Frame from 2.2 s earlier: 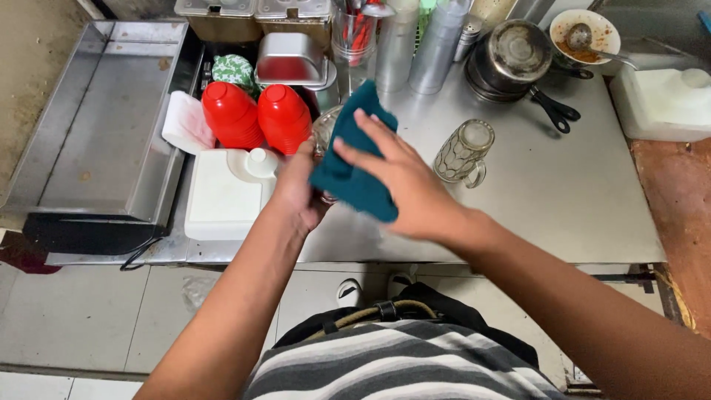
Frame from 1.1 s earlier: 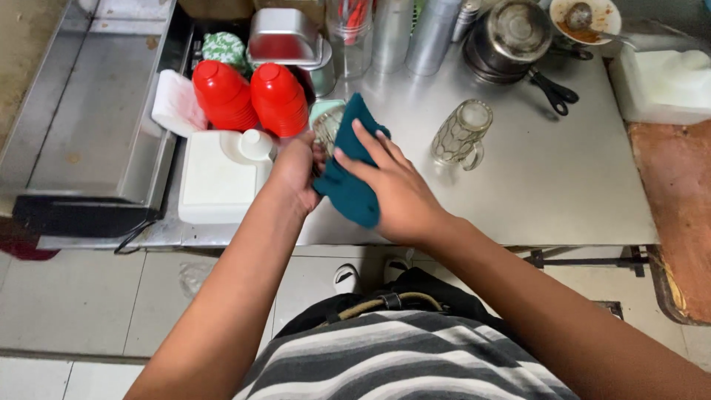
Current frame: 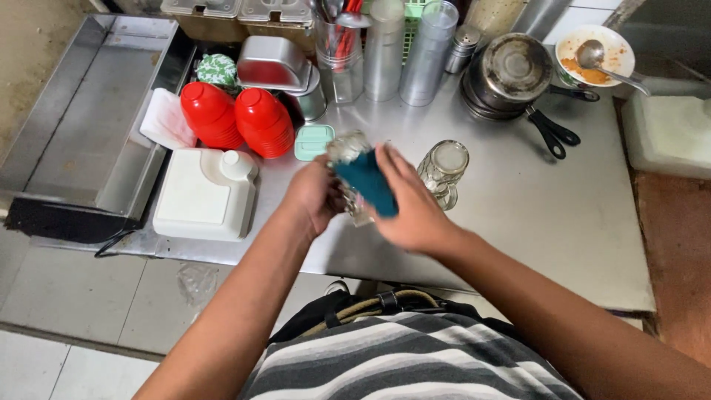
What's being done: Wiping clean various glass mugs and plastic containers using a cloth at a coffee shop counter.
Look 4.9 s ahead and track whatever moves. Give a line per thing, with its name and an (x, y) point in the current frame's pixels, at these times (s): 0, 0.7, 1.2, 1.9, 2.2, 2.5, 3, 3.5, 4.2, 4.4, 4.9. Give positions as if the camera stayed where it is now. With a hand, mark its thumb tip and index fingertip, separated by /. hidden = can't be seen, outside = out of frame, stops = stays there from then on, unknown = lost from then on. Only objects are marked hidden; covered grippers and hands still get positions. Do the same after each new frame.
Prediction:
teal cloth: (368, 181) (383, 184) (377, 181) (362, 127) (318, 159) (318, 166) (323, 160) (377, 139) (435, 130) (438, 129) (431, 121)
dimpled glass mug: (350, 169) (362, 184) (353, 162) (348, 173) (313, 166) (303, 142) (318, 137) (317, 141) (370, 156) (370, 160) (388, 187)
left hand: (330, 153)/(337, 167) (333, 169)/(357, 179) (330, 159)/(354, 170) (318, 140)/(335, 154) (295, 140)/(317, 147) (278, 121)/(298, 138) (293, 125)/(317, 146) (278, 149)/(309, 142) (340, 131)/(320, 135) (367, 144)/(349, 137) (388, 154)/(398, 171)
right hand: (366, 212)/(377, 145) (382, 200)/(397, 145) (400, 221)/(366, 172) (341, 136)/(349, 117) (323, 191)/(307, 126) (321, 179)/(338, 124) (317, 156)/(344, 121) (358, 141)/(364, 145) (410, 118)/(402, 117) (408, 120)/(405, 127) (401, 129)/(404, 121)

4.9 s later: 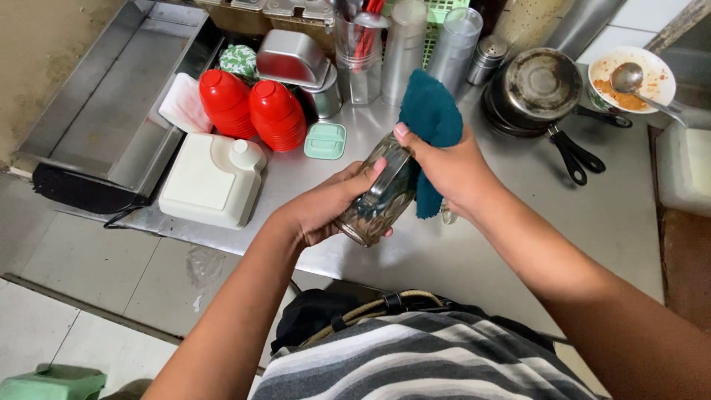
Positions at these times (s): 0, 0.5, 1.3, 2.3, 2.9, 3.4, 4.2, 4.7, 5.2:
teal cloth: (430, 128) (388, 141) (405, 107) (346, 116) (371, 121) (376, 131) (395, 143) (401, 143) (369, 160)
dimpled glass mug: (380, 191) (356, 162) (366, 153) (335, 149) (340, 155) (335, 165) (341, 154) (356, 145) (343, 149)
left hand: (378, 158)/(393, 176) (330, 119)/(387, 140) (381, 168)/(362, 139) (354, 157)/(330, 142) (342, 186)/(335, 145) (326, 197)/(341, 158) (337, 169)/(348, 124) (354, 122)/(350, 119) (319, 120)/(346, 137)
right hand: (397, 133)/(404, 126) (389, 170)/(390, 122) (386, 99)/(393, 80) (322, 116)/(358, 99) (348, 116)/(363, 119) (342, 124)/(351, 142) (380, 127)/(359, 132) (376, 136)/(377, 134) (351, 175)/(371, 132)

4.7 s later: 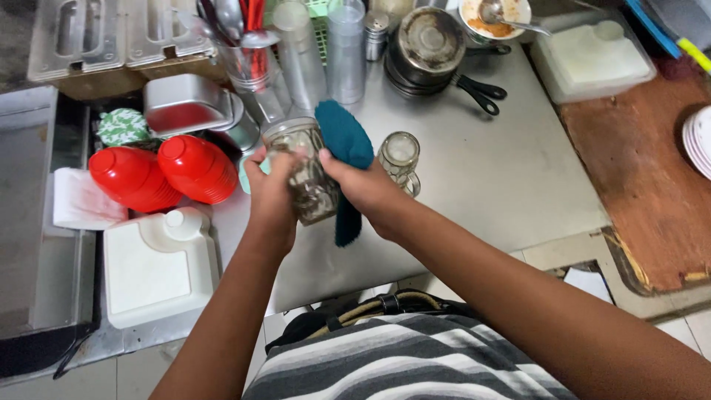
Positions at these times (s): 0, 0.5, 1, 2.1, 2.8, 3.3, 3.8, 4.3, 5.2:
teal cloth: (345, 150) (327, 183) (323, 169) (362, 163) (323, 167) (339, 130) (326, 141) (344, 153) (351, 171)
dimpled glass mug: (302, 170) (288, 178) (287, 178) (321, 162) (299, 182) (324, 176) (316, 185) (308, 178) (306, 179)
left hand: (292, 149)/(282, 145) (252, 160)/(284, 164) (276, 167)/(305, 157) (313, 130)/(289, 124) (256, 146)/(310, 137) (291, 136)/(322, 133) (284, 139)/(318, 132) (292, 141)/(314, 140) (350, 188)/(294, 154)
right hand: (321, 154)/(316, 149) (317, 205)/(316, 154) (314, 202)/(298, 146) (341, 181)/(344, 158) (308, 203)/(298, 132) (323, 160)/(314, 133) (322, 159)/(314, 134) (331, 169)/(324, 168) (346, 186)/(334, 145)

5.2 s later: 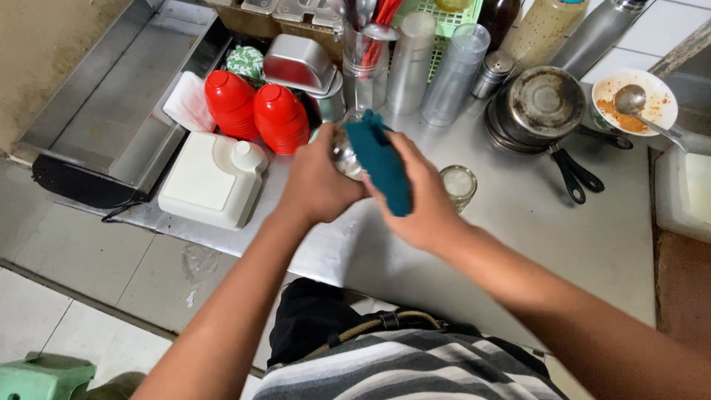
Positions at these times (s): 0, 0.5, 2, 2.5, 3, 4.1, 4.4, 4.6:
teal cloth: (380, 162) (391, 151) (388, 182) (406, 156) (388, 182) (360, 138) (361, 143) (352, 178)
dimpled glass mug: (347, 158) (351, 180) (342, 186) (335, 148) (322, 133) (307, 135) (301, 135) (311, 132)
left hand: (379, 184)/(349, 132) (374, 203)/(353, 158) (357, 172)/(359, 171) (328, 119)/(348, 123) (334, 110)/(313, 105) (305, 110)/(324, 119) (299, 111)/(324, 120) (304, 122)/(317, 116)
right hand: (368, 172)/(378, 134) (373, 154)/(383, 175) (373, 194)/(376, 174) (388, 149)/(391, 134) (390, 154)/(382, 150) (344, 130)/(349, 135) (326, 137)/(333, 135) (359, 135)/(347, 138)

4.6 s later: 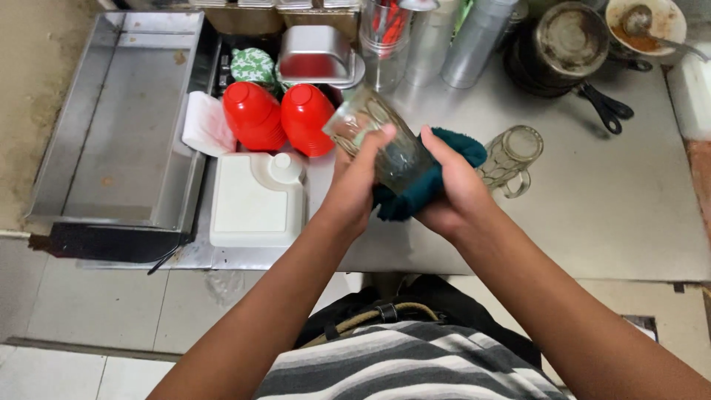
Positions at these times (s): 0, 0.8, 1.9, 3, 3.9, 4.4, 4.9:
teal cloth: (431, 178) (459, 130) (435, 107) (391, 140) (429, 149) (420, 142) (430, 182)
dimpled glass mug: (378, 139) (413, 162) (393, 143) (366, 171) (390, 178) (380, 171) (391, 177)
left hand: (382, 131)/(379, 119) (417, 208)/(395, 118) (407, 184)/(386, 150) (340, 115)/(367, 123) (400, 199)/(385, 157) (399, 182)/(381, 154) (409, 191)/(388, 149)
right hand: (432, 130)/(413, 136) (430, 125)/(421, 121) (412, 116)/(416, 106) (376, 148)/(382, 158) (414, 128)/(392, 138) (417, 130)/(402, 140) (431, 155)/(416, 161)

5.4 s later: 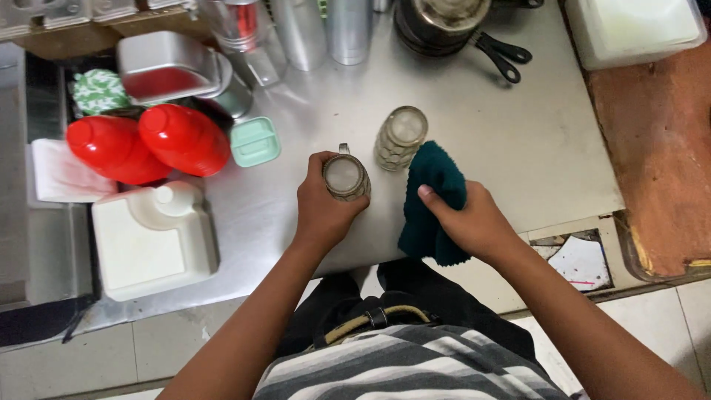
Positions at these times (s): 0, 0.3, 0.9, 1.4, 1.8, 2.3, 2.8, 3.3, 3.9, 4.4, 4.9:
teal cloth: (433, 202) (466, 160) (467, 114) (471, 17) (423, 31) outside (445, 43) (427, 88) (373, 78) (410, 67) (252, 202)
dimpled glass mug: (345, 178) (370, 162) (395, 162) (413, 166) stops
translucent plastic tumbler: (349, 20) (349, 20) (349, 20) (349, 20) outside (314, 33) (303, 106) (299, 198) (296, 207) (296, 207) (257, 189)
translucent plastic tumbler: (349, 44) (349, 44) (349, 44) (349, 44) (354, 38) (362, 27) (374, 63) (325, 81) (324, 102) (315, 102) (315, 102)
left hand: (369, 197)/(339, 160) (400, 174)/(363, 140) (426, 179)/(384, 130) (369, 28)/outside outside (316, 12)/outside (219, 121)/(245, 123) (326, 153)/(229, 55) (352, 138)/(309, 93) (279, 128)/(231, 122) (168, 88)/(201, 111)
right hand: (420, 193)/(424, 200) (456, 156)/(455, 167) (462, 95)/(457, 106) outside outside outside (403, 67)/(402, 39) (407, 62)/(402, 63) (349, 72)/(352, 61) (382, 66)/(385, 52) (244, 245)/(220, 190)

